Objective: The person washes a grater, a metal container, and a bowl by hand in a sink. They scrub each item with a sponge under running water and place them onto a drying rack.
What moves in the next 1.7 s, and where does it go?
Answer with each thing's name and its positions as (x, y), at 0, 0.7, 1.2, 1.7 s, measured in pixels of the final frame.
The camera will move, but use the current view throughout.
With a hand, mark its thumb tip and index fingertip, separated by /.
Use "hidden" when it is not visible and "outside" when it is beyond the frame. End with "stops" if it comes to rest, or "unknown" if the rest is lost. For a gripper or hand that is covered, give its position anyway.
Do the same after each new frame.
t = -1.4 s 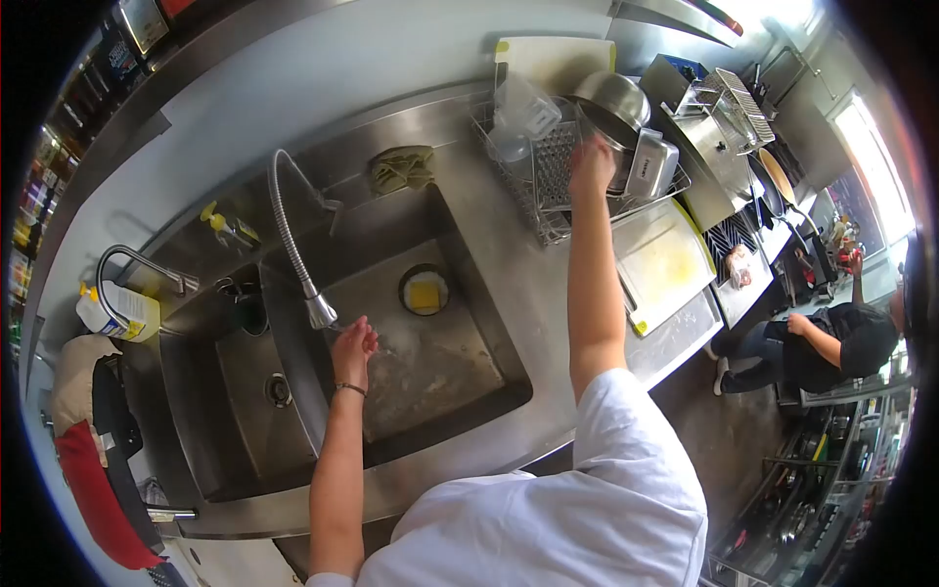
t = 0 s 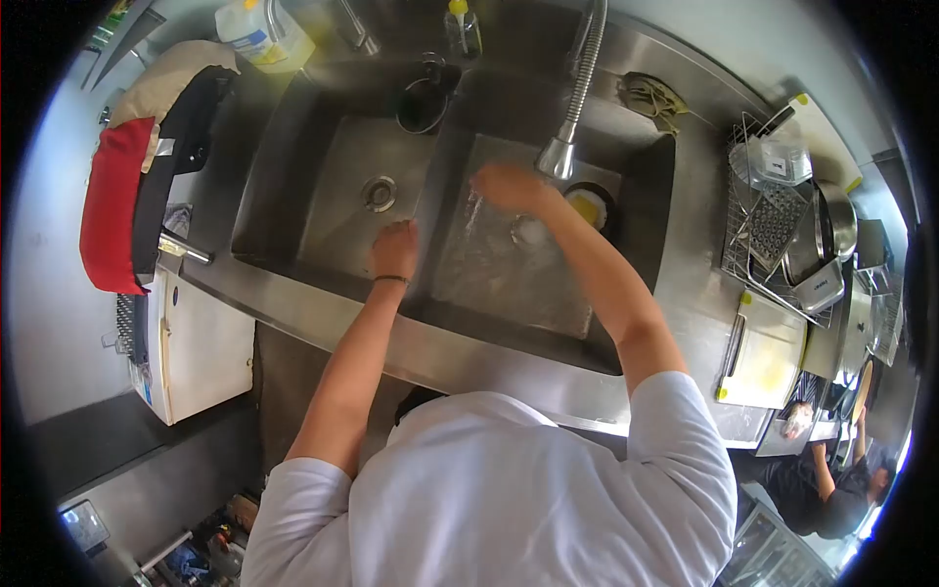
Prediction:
right hand: (470, 192)/(479, 199) (532, 238)/(535, 246) (553, 162)/(528, 166) (555, 248)/(542, 250)

